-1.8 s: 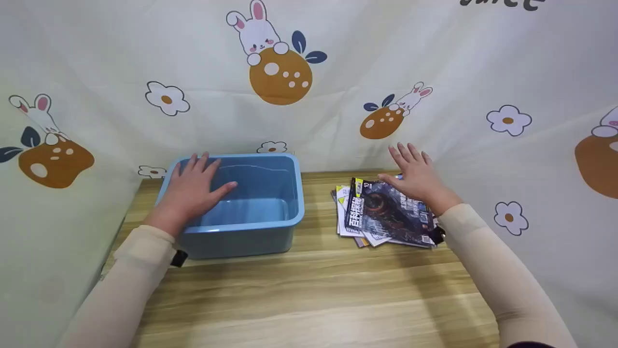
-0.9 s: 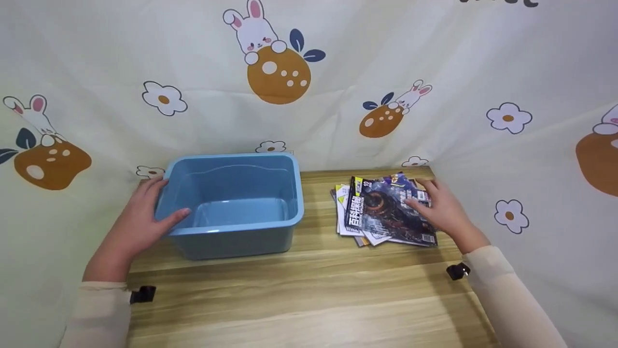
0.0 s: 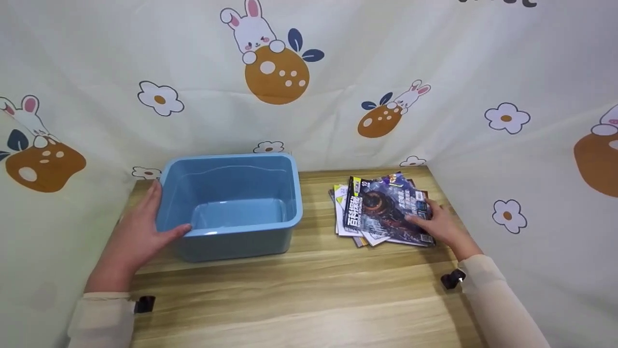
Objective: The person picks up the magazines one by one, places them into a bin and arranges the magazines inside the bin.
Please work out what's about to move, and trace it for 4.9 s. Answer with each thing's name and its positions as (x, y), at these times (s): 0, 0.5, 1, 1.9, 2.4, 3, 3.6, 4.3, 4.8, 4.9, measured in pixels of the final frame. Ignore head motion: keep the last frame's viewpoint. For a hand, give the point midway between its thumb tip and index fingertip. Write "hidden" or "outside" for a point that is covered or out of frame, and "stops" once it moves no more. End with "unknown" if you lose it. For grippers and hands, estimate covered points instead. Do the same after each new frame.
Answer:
dark-covered science magazine: (388, 212) (388, 211) (389, 206) (372, 174) (344, 165) (301, 170) (262, 178) (235, 186) (227, 190) (227, 192)
right hand: (414, 209) (413, 210) (413, 205) (401, 175) (374, 164) (332, 163) (292, 168) (260, 176) (254, 181) (253, 181)

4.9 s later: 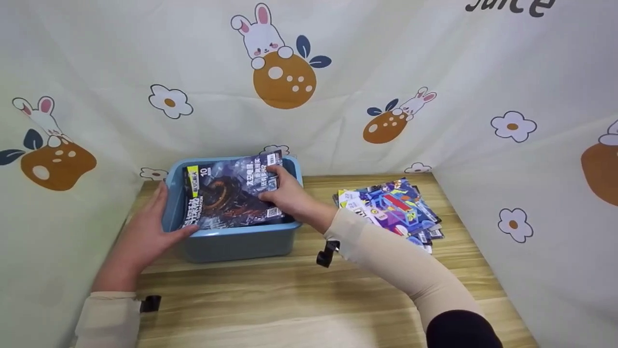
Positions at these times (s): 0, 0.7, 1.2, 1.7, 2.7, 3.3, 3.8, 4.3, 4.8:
dark-covered science magazine: (233, 194) (234, 196) (241, 201) stops
colorful purple cartoon magazine: (389, 210) (389, 210) (389, 210) (389, 210) (390, 211) (392, 212) (394, 213) (392, 209) (388, 195)
right hand: (259, 184) (261, 181) (267, 176) (321, 184) (400, 204) (404, 201) (404, 199) (405, 192) (407, 181)

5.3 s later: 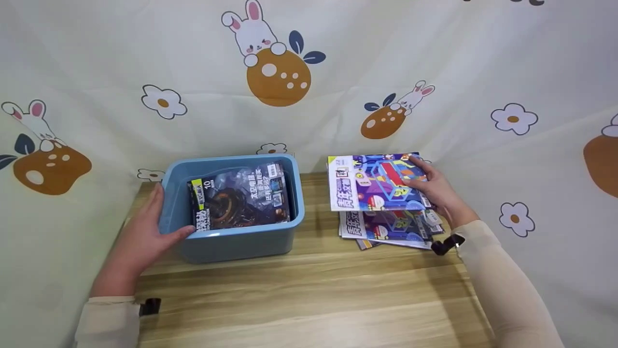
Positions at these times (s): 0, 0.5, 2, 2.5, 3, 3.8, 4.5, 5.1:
colorful purple cartoon magazine: (378, 181) (366, 173) (289, 172) (263, 180) (242, 185) (231, 192) (236, 194) (245, 212)
right hand: (404, 169) (394, 163) (322, 157) (292, 161) (271, 163) (258, 170) (254, 173) (267, 172)

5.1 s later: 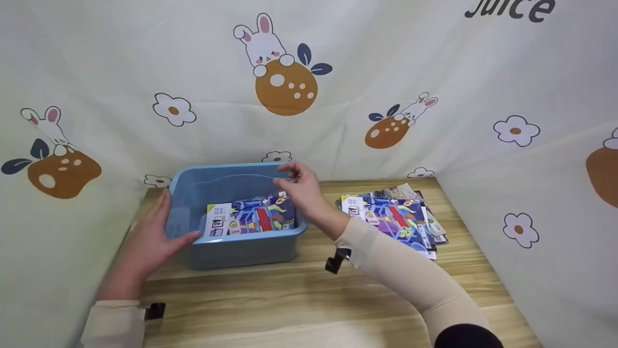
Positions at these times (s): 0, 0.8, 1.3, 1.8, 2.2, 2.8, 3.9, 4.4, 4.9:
colorful purple cartoon magazine: (386, 221) (386, 221) (386, 221) (384, 221) (384, 220) (387, 219) (391, 213) (387, 205) (382, 195)
right hand: (273, 179) (376, 208) (417, 215) (414, 218) (410, 224) (414, 222) (414, 214) (414, 206) (409, 197)

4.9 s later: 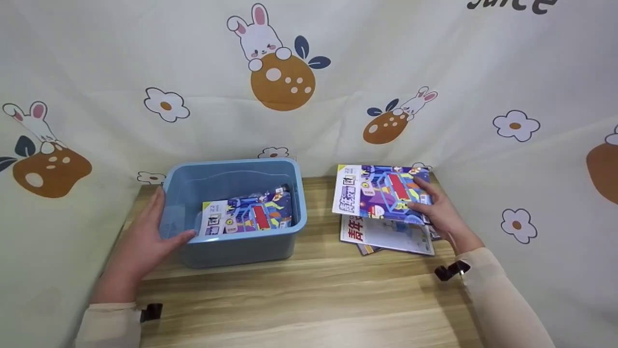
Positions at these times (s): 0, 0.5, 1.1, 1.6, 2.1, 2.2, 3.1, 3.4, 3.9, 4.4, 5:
colorful purple cartoon magazine: (381, 192) (371, 184) (356, 178) (335, 176) (308, 177) (301, 178) (254, 189) (240, 192) (230, 196) stops
right hand: (408, 193) (399, 184) (386, 178) (366, 173) (339, 171) (331, 172) (283, 178) (268, 180) (258, 183) (252, 185) (250, 188)

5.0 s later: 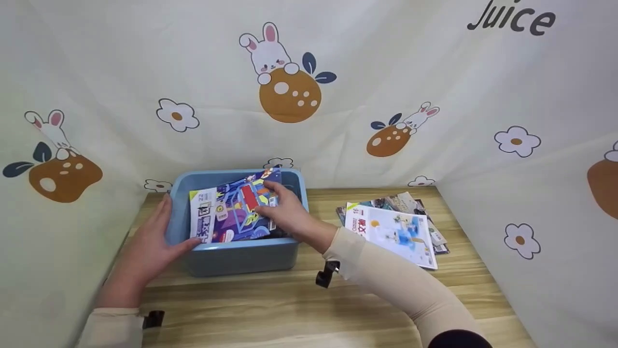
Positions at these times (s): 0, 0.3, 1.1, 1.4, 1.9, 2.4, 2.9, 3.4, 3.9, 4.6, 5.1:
colorful purple cartoon magazine: (236, 209) (239, 211) (248, 224) stops
white magazine with red title: (391, 232) (391, 232) (391, 232) (391, 232) (391, 232) (391, 232) (390, 231) (391, 230) (388, 228) (386, 224) (379, 212)
right hand: (255, 197) (253, 201) (275, 193) (328, 199) (384, 222) (412, 231) (417, 236) (415, 238) (413, 236) (411, 225) (408, 214)

